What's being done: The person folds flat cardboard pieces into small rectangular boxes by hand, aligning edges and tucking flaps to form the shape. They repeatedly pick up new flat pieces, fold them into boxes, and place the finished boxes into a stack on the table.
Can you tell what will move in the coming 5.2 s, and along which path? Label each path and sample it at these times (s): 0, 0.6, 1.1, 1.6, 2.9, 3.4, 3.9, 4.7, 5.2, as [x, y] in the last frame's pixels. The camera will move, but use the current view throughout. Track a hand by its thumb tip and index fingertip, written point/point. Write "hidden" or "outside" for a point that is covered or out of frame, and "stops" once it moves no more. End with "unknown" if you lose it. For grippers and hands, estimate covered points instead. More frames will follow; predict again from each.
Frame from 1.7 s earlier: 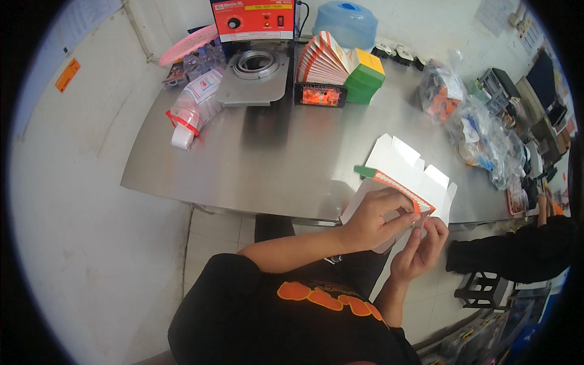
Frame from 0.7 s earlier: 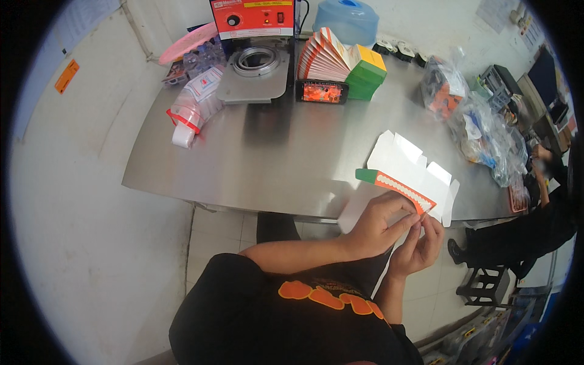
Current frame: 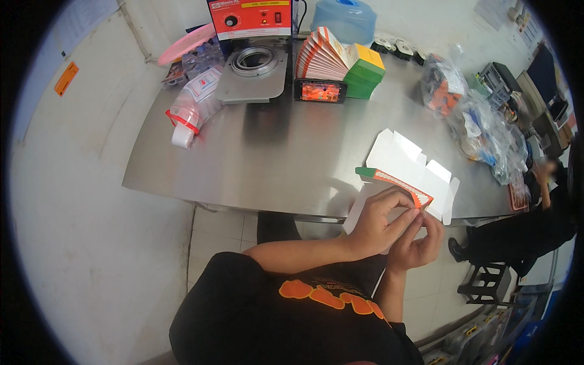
printed cardboard food box: [388, 189] [381, 193] [406, 202] [402, 214] [418, 208] [418, 212] [411, 216] [406, 175] [405, 176]
left hand: [414, 212]/[413, 208] [413, 216]/[411, 212] [404, 197]/[409, 187] [401, 207]/[420, 184] [386, 226]/[396, 217] [397, 238]/[400, 230] [410, 229]/[403, 213] [392, 209]/[380, 150] [387, 206]/[375, 147]
right hand: [419, 216]/[424, 214] [411, 215]/[416, 214] [408, 219]/[443, 191] [401, 229]/[399, 215] [400, 234]/[404, 229] [407, 233]/[416, 230] [408, 227]/[410, 226] [397, 229]/[418, 202] [394, 227]/[399, 224]

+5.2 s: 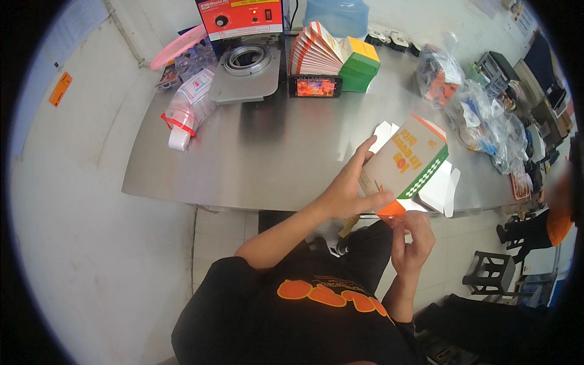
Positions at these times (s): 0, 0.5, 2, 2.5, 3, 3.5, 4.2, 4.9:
printed cardboard food box: [404, 169] [399, 168] [388, 177] [379, 191] [371, 181] [365, 183] [373, 183] [418, 189]
left hand: [387, 200]/[372, 140] [393, 205]/[372, 147] [379, 182]/[369, 147] [406, 219]/[411, 201] [403, 204]/[403, 196] [389, 199]/[391, 188] [396, 204]/[399, 196] [361, 180]/[369, 138]
right hand: [395, 221]/[400, 218] [401, 211]/[404, 210] [407, 221]/[414, 212] [422, 208]/[423, 211] [398, 205]/[409, 190] [401, 200]/[398, 191] [400, 203]/[402, 194] [438, 210]/[435, 187]

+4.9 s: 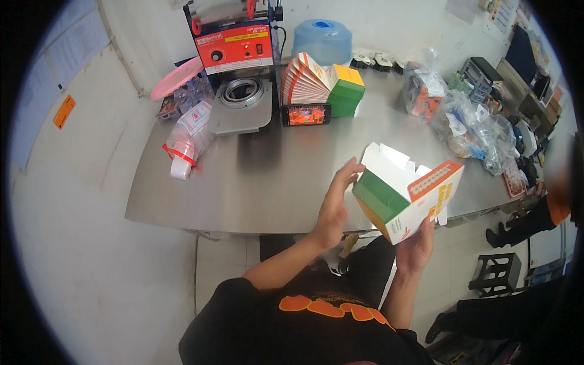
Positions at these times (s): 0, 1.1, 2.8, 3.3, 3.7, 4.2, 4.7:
printed cardboard food box: [406, 201] [344, 212] [334, 55] [318, 73] [320, 78] [334, 77] [331, 74]
printed cardboard food box: [397, 162] [397, 162] [397, 162] [397, 162] [397, 162] [419, 187] [416, 185]
left hand: [351, 198]/[356, 159] [346, 205]/[340, 184] [316, 39]/[292, 25] [309, 62]/[303, 51] [297, 78]/[292, 73] [338, 108]/[334, 84] [370, 190]/[366, 160]
right hand: [429, 218]/[424, 197] [349, 209]/[357, 193] [349, 68]/[379, 57] [330, 77]/[344, 69] [323, 79]/[343, 70] [359, 197]/[363, 174] [377, 184]/[374, 185]

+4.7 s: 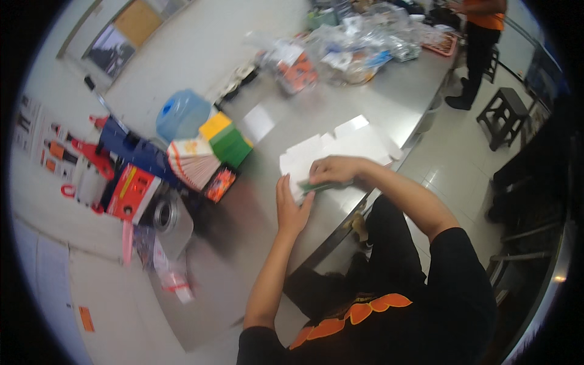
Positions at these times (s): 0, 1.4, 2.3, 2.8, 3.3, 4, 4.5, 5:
printed cardboard food box: [336, 160] [343, 151] [311, 184] [303, 170] [325, 175] [359, 127] [262, 239] [284, 237]
left hand: [312, 193]/[287, 175] [308, 196]/[274, 174] [288, 173]/[274, 168] [303, 170]/[298, 166] [339, 201]/[325, 200] [361, 232]/[353, 199] [325, 205]/[314, 191] [321, 206]/[305, 179]
right hand: [313, 184]/[315, 184] [309, 175]/[306, 171] [319, 185]/[318, 177] [333, 167]/[331, 168] [350, 189]/[353, 149] [382, 219]/[386, 206] [341, 219]/[341, 206] [342, 218]/[339, 203]

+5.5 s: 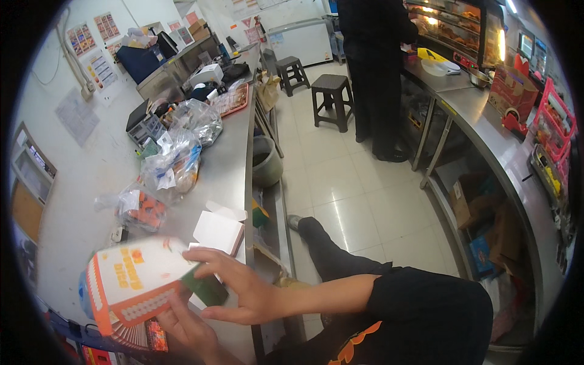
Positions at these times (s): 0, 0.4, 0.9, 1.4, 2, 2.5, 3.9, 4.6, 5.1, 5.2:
printed cardboard food box: [151, 278] [246, 321] [237, 312] [196, 295] [185, 296] [189, 278] [198, 285] [234, 274] [230, 269] [222, 277]
left hand: [180, 299]/[168, 279] [184, 301]/[171, 286] [200, 288]/[183, 284] [195, 277]/[192, 276] [177, 289]/[178, 290] [182, 288]/[185, 288] [154, 294]/[143, 274] [195, 291]/[199, 291] [223, 284]/[221, 280] [231, 280]/[226, 278]
right hand: [205, 311]/[187, 258] [222, 296]/[213, 290] [238, 283]/[226, 281] [210, 269]/[201, 262] [200, 288]/[193, 281] [197, 285]/[191, 275] [220, 292]/[208, 288] [223, 292]/[227, 284] [243, 274]/[234, 272] [250, 265]/[244, 258]

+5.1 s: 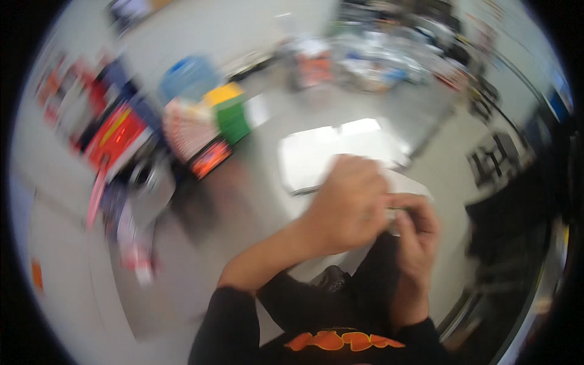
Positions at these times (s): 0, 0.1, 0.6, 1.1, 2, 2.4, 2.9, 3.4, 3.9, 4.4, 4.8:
printed cardboard food box: [394, 196] [374, 193] [371, 186] [429, 154] [383, 125] [384, 129] [397, 146] [393, 130] [366, 159] [344, 164] [349, 168]
left hand: [381, 202]/[379, 196] [392, 207]/[388, 200] [407, 198]/[393, 184] [404, 215]/[388, 125] [402, 178]/[361, 102] [395, 166]/[350, 105] [398, 191]/[366, 112] [381, 153]/[340, 100] [401, 199]/[399, 180] [390, 176]/[385, 163] [396, 189]/[393, 176]
right hand: [394, 210]/[391, 200] [403, 208]/[406, 199] [412, 196]/[417, 194] [486, 178]/[475, 145] [405, 180]/[409, 174] [407, 179]/[409, 178] [414, 184]/[424, 149] [471, 195]/[465, 165] [452, 184]/[446, 172] [399, 175]/[410, 151] [425, 168]/[420, 141]

